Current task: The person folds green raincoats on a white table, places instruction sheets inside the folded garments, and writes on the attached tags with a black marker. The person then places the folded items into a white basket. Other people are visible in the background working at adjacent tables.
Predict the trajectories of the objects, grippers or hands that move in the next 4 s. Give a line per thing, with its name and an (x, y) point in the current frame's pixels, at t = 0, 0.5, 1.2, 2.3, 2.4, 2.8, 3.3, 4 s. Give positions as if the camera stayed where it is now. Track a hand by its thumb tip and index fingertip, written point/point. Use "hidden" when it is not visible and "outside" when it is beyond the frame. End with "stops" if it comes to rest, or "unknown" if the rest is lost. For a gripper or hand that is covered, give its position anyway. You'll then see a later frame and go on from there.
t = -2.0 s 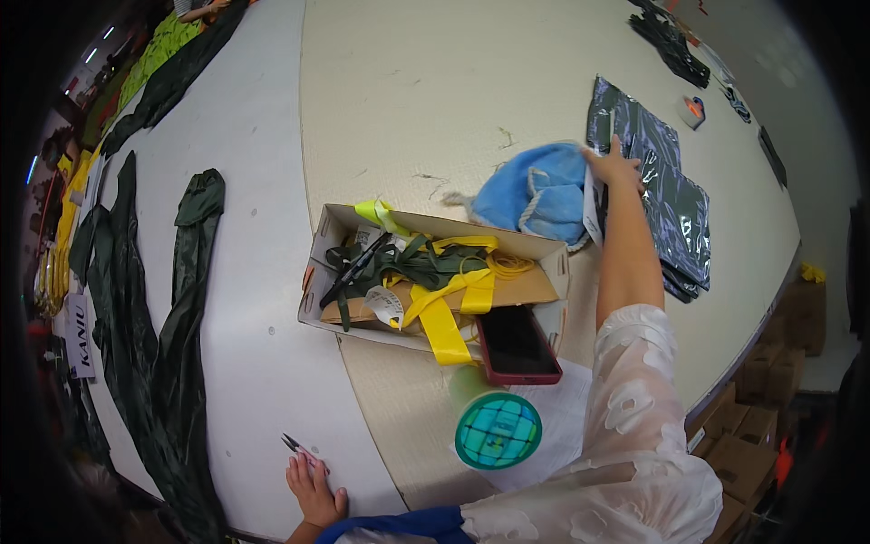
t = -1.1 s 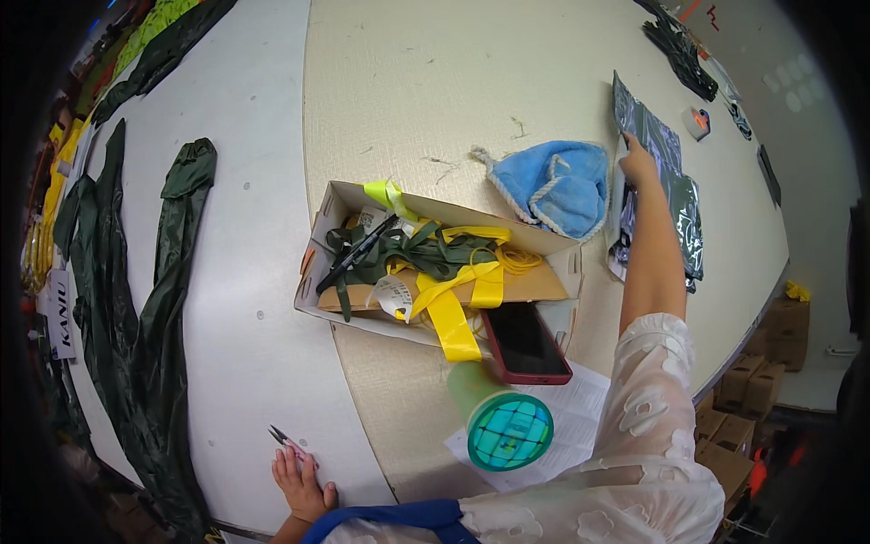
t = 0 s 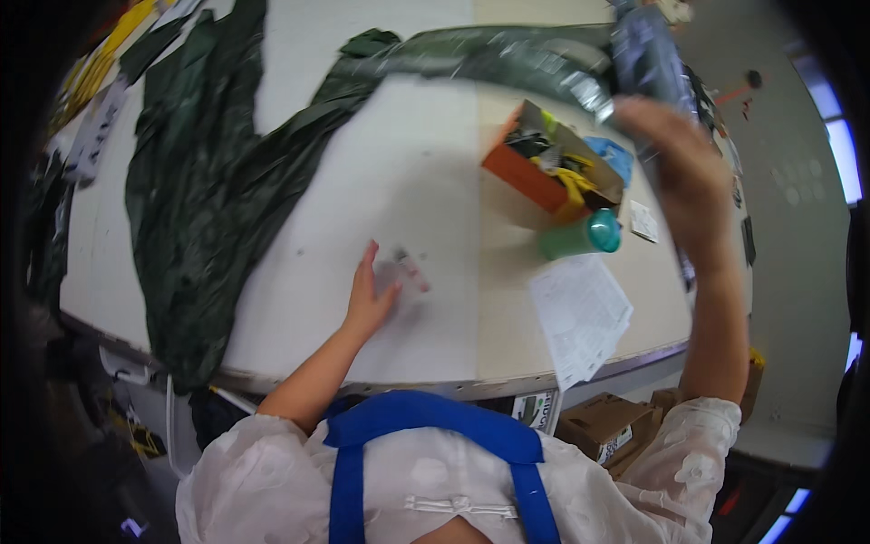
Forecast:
green zip pouch with clear front: hidden (287, 275) (295, 279) (415, 313) (354, 314) (361, 333) (323, 335) (269, 284)
green zip pouch with clear front: hidden (368, 274) (237, 320) (237, 320) (237, 320) (237, 320) (237, 320) (421, 268)
POSEIDON instruction sheet: (623, 236) (462, 268) stops
left hand: (399, 282)/(377, 243) (250, 301)/(266, 292) (221, 309)/(270, 293) (270, 366)/(286, 330) (265, 360)/(280, 324) (260, 364)/(279, 343) (243, 382)/(269, 357) (242, 337)/(232, 317)
right hand: (653, 147)/(619, 107) (409, 327)/(388, 311) (296, 372)/(295, 324) (496, 294)/(490, 266) (457, 352)/(515, 312) (338, 397)/(343, 372) (318, 431)/(301, 422) (482, 286)/(497, 274)

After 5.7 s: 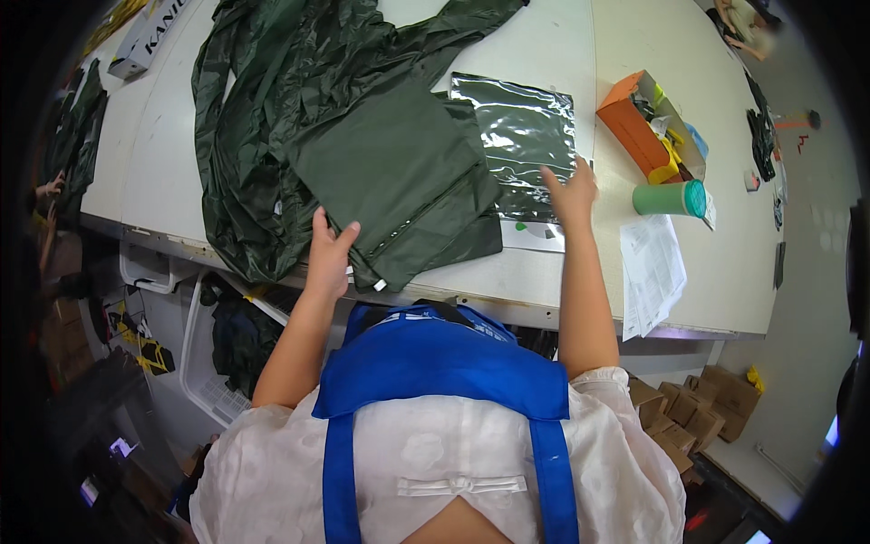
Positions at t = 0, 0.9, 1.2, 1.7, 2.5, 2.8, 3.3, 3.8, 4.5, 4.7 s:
green zip pouch with clear front: (391, 177) (350, 165) stops
green zip pouch with clear front: (523, 143) (401, 154) (448, 186) (474, 134) (474, 134) (474, 134) (474, 134) (474, 134) (442, 171) (472, 190)
POSEIDON instruction sheet: (533, 235) (533, 235) (550, 199) (617, 185) (550, 201) (502, 207) (477, 205) (524, 202) (577, 189) (585, 192)
rubber band: hidden (602, 201) (602, 201) (661, 182) (630, 178) (570, 177) (546, 168) hidden hidden hidden
left hand: (349, 224)/(338, 200) (337, 223)/(334, 207) (366, 234)/(335, 205) (346, 236)/(325, 205) (457, 210)/(456, 171) (445, 223)/(455, 201) (422, 224)/(428, 199) (428, 236)/(448, 213) (424, 246)/(436, 238) (454, 191)/(450, 193)
right hand: (528, 185)/(549, 169) (533, 198)/(550, 179) (580, 223)/(606, 220) (669, 218)/(673, 208) (637, 221)/(637, 201) (575, 198)/(599, 185) (568, 158)/(572, 156) (643, 146)/(602, 145) (595, 250)/(586, 239) (619, 253)/(606, 241)

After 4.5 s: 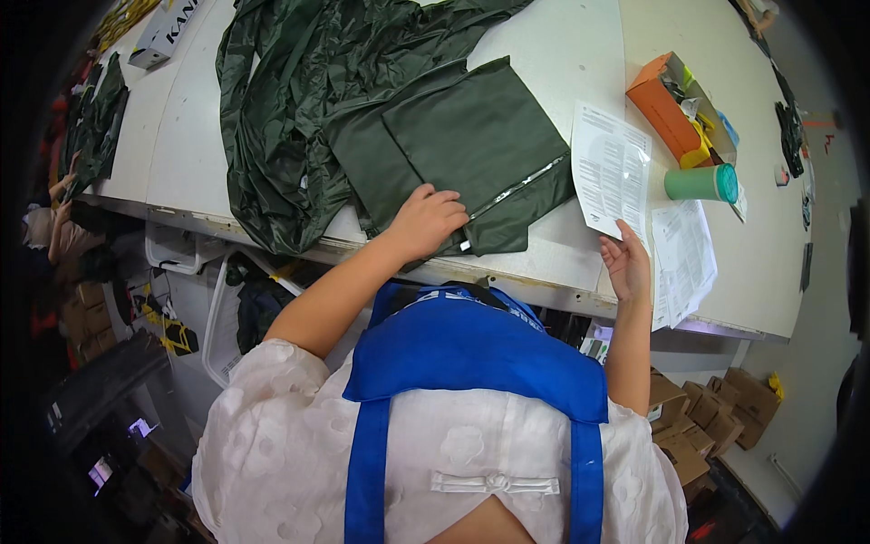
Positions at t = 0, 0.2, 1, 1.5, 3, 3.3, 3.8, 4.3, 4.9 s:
green zip pouch with clear front: (473, 143) (503, 158) (505, 203) (486, 162) (535, 104) stops
POSEIDON instruction sheet: (610, 170) (619, 173) (634, 202) (591, 278) (579, 171) stops
POSEIDON instruction sheet: hidden hidden hidden hidden (693, 254) (693, 254) (693, 254) (693, 254) (669, 250)
left hand: (454, 221)/(466, 213) (485, 161)/(481, 165) (452, 276)/(458, 271) (503, 201)/(499, 193) (522, 207)/(538, 183) (517, 213)/(531, 193) (530, 219)/(545, 201) (525, 219)/(540, 200) (456, 204)/(459, 165)
right hand: (628, 234)/(619, 222) (651, 237)/(639, 225) (649, 258)/(656, 251) (650, 307)/(644, 291) (667, 302)/(677, 323) (667, 292)/(685, 297) (686, 287)/(686, 282) (689, 294)/(693, 286) (669, 301)/(676, 316)

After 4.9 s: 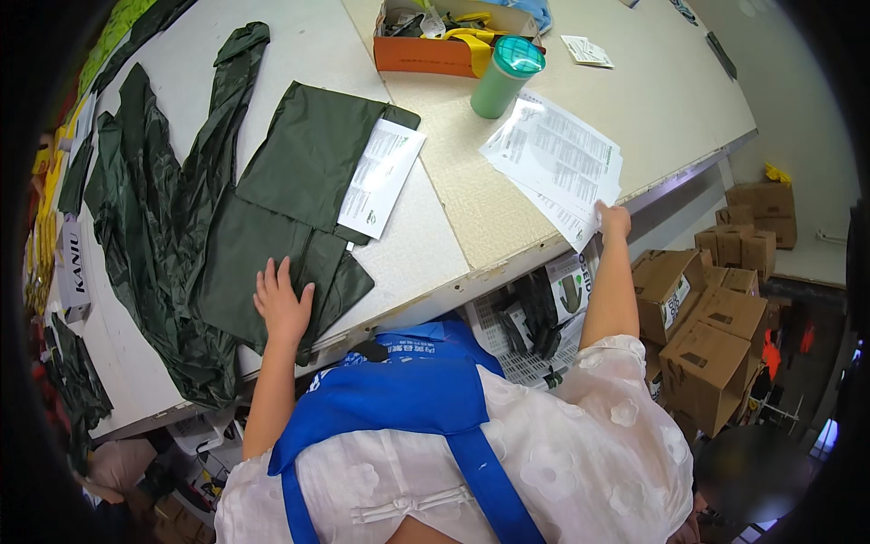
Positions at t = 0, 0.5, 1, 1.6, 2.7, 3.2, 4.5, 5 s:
green zip pouch with clear front: hidden hidden hidden hidden hidden (288, 286) (260, 278) (265, 268)
green zip pouch with clear front: (269, 265) (269, 265) (269, 265) (275, 258) (220, 218) (249, 157) stops
POSEIDON instruction sheet: (555, 156) (565, 161) (593, 238) (478, 178) (266, 224) (319, 159) stops
POSEIDON instruction sheet: hidden hidden (559, 160) (559, 160) (559, 160) (556, 159) (394, 256) (366, 270)
left hand: (307, 290)/(286, 260) (308, 300)/(288, 270) (305, 299)/(287, 272) (286, 304)/(280, 297) (188, 258)/(184, 252) (287, 261)/(272, 229) (315, 310)/(319, 281) (316, 314)/(322, 293)
right hand: (591, 202)/(611, 209) (603, 213)/(620, 217) (653, 263)/(652, 256) (591, 225)/(586, 217) (530, 189)/(543, 190) (586, 220)/(602, 231) (484, 279)/(487, 263) (397, 314)/(395, 296)

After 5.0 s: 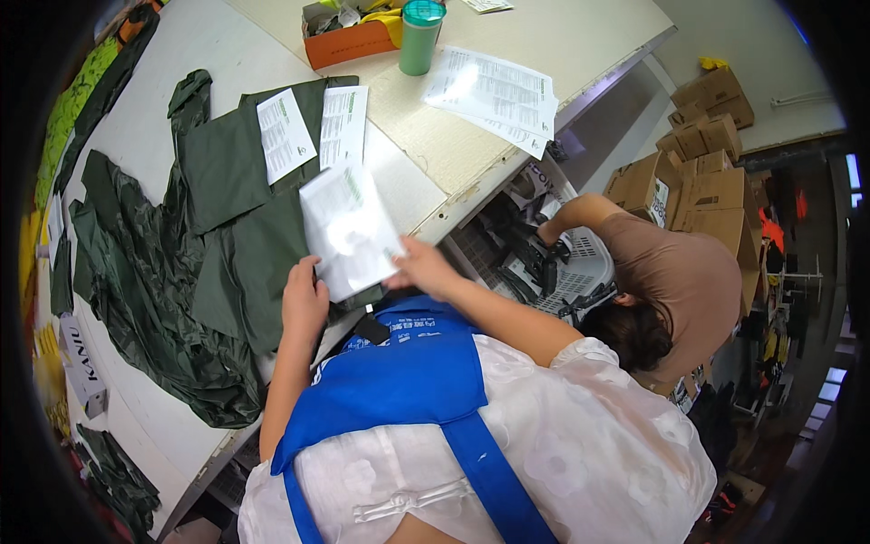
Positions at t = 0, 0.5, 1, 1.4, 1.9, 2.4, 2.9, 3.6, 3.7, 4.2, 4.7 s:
green zip pouch with clear front: hidden hidden (275, 283) (272, 289) (272, 278) (271, 271) (262, 273) (267, 235) (259, 196) (246, 180) (246, 180)
green zip pouch with clear front: (258, 265) (212, 249) (210, 173) (210, 173) (210, 173) (210, 173) (210, 173) (210, 173) (210, 173) hidden hidden
POSEIDON instruction sheet: (351, 228) (310, 218) (258, 156) (258, 156) (258, 156) (258, 156) (258, 156) (258, 156) hidden hidden hidden
POSEIDON instruction sheet: (492, 92) (492, 92) (492, 94) (490, 96) (509, 68) (403, 185) (357, 224) (322, 216) (316, 198) (272, 248) (272, 248)
dark green raincoat: (147, 279) (147, 279) (147, 279) (147, 279) (147, 279) (147, 279) (147, 279) (147, 279) (147, 279) (178, 301) (145, 252)
left hand: (316, 285)/(316, 262) (291, 283)/(296, 265) (304, 310)/(271, 278) (286, 312)/(282, 301) (289, 297)/(292, 281) (295, 274)/(286, 249) (302, 273)/(294, 248) (338, 272)/(337, 241) (321, 265)/(315, 230) (234, 391)/(207, 392) (276, 403)/(256, 407)
right hand: (392, 261)/(386, 248) (333, 267)/(326, 260) (530, 114)/(558, 120) (530, 120)/(553, 127) (577, 95)/(573, 95) (477, 154)/(473, 156) (442, 179)/(435, 183) (377, 254)/(370, 246) (369, 230)/(362, 219) (327, 292)/(321, 281) (232, 377)/(211, 378)

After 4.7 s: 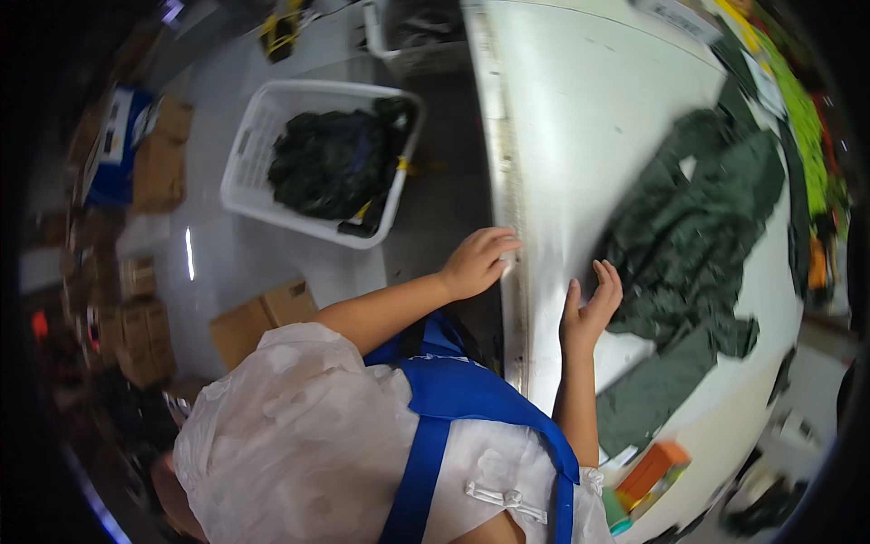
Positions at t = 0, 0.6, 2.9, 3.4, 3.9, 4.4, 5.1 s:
dark green raincoat: (383, 150) (371, 153) outside (533, 69) (539, 112) stops
dark green raincoat: hidden (332, 155) (332, 155) (332, 155) (332, 155) (330, 145) (236, 82)
navy blue cloth: (370, 143) (370, 143) (370, 143) (370, 143) (370, 143) (370, 143) (219, 181)
left hand: (500, 264)/(514, 240) (375, 164)/(358, 144) unknown
right hand: (573, 281)/(594, 262) (470, 149)/(502, 107) unknown

